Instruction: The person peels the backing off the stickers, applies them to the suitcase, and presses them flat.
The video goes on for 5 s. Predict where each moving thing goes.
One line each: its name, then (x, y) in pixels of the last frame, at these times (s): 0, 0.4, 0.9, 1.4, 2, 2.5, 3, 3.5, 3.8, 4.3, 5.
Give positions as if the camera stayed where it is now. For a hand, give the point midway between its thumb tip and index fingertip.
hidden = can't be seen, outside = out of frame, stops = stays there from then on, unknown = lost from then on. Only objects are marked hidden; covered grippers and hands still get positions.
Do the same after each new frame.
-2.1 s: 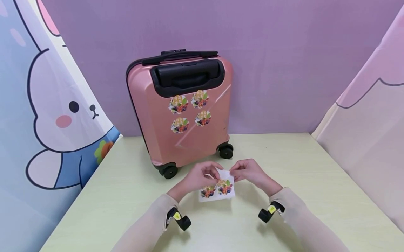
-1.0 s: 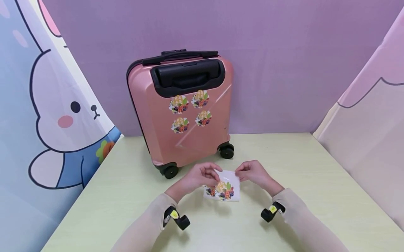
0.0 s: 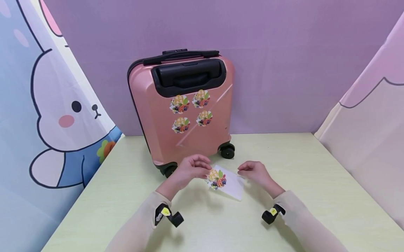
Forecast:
round fruit-pattern sticker: (215, 179) (213, 174) (212, 173) (213, 172) (211, 165) (211, 156) (210, 149) (209, 146) (208, 143) (206, 140) (206, 138)
left hand: (209, 168) (205, 164) (204, 163) (203, 162) (200, 157) (200, 151) (197, 142) (198, 141) (198, 140) stops
right hand: (238, 171) (232, 171) (221, 173) (218, 173) (218, 167) (218, 158) (217, 153) (216, 150) (214, 147) (212, 145) (212, 143)

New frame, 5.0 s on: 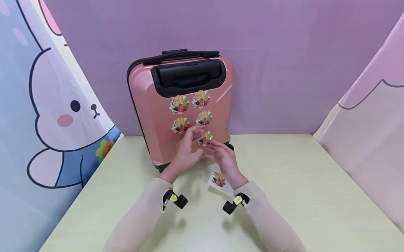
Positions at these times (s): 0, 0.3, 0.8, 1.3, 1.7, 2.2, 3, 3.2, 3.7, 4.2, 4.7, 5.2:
left hand: (200, 139) (201, 138) (201, 139) (199, 138) (194, 137) (186, 136) (185, 136) (184, 136) (184, 137) stops
right hand: (211, 143) (211, 144) (210, 145) (209, 145) (208, 145) (207, 142) (205, 130) (209, 129) (207, 140) (196, 147) (195, 140) (201, 144)

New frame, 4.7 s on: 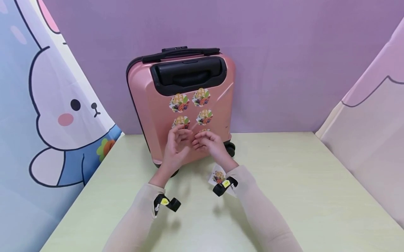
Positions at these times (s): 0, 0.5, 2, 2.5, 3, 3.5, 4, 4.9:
white sticker backing sheet: (223, 180) (223, 180) (223, 180) (228, 182) (226, 184) (225, 184) (221, 183) (217, 187)
round fruit-pattern sticker: (219, 177) (219, 177) (219, 177) (219, 179) (216, 182) (212, 179) (209, 177) (207, 180)
left hand: (185, 136) (185, 139) (208, 164) (212, 168) (213, 170) (215, 174) (214, 176) (211, 178)
right hand: (196, 139) (201, 143) (224, 164) (225, 169) (225, 171) (223, 169) (222, 170) (219, 173)

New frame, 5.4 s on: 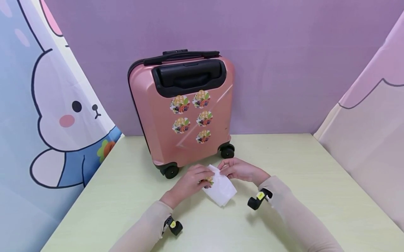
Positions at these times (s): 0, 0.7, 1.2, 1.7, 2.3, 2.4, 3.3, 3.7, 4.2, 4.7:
white sticker backing sheet: (220, 186) (221, 187) (221, 188) (222, 189) (225, 188) (226, 188) (229, 187) (230, 188) (231, 187) (234, 184)
round fruit-pattern sticker: (208, 182) (209, 184) (209, 185) (210, 188) (213, 189) (213, 189) (215, 192) (214, 197) (214, 196) (212, 192)
left hand: (211, 181) (212, 181) (211, 181) (210, 182) (209, 185) (209, 185) (211, 189) (210, 190) (209, 186) (206, 183)
right hand: (219, 173) (216, 175) (217, 175) (219, 174) (220, 174) (221, 174) (225, 175) (227, 175) (228, 173) (229, 168)

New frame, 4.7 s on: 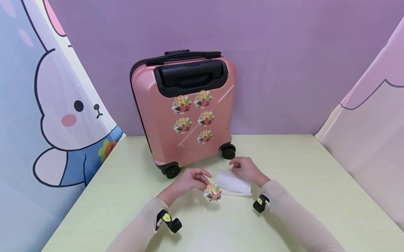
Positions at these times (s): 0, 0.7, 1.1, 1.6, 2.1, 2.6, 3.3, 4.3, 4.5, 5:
round fruit-pattern sticker: (213, 193) (210, 189) (210, 188) (210, 187) (209, 186) (204, 180) (198, 172) (191, 162) (189, 159) (188, 153)
left hand: (207, 183) (204, 180) (203, 178) (203, 178) (202, 176) (196, 169) (189, 162) (182, 152) (181, 151) (181, 146)
right hand: (230, 169) (225, 168) (220, 178) (216, 191) (214, 191) (210, 183) (204, 174) (197, 163) (195, 160) (193, 154)

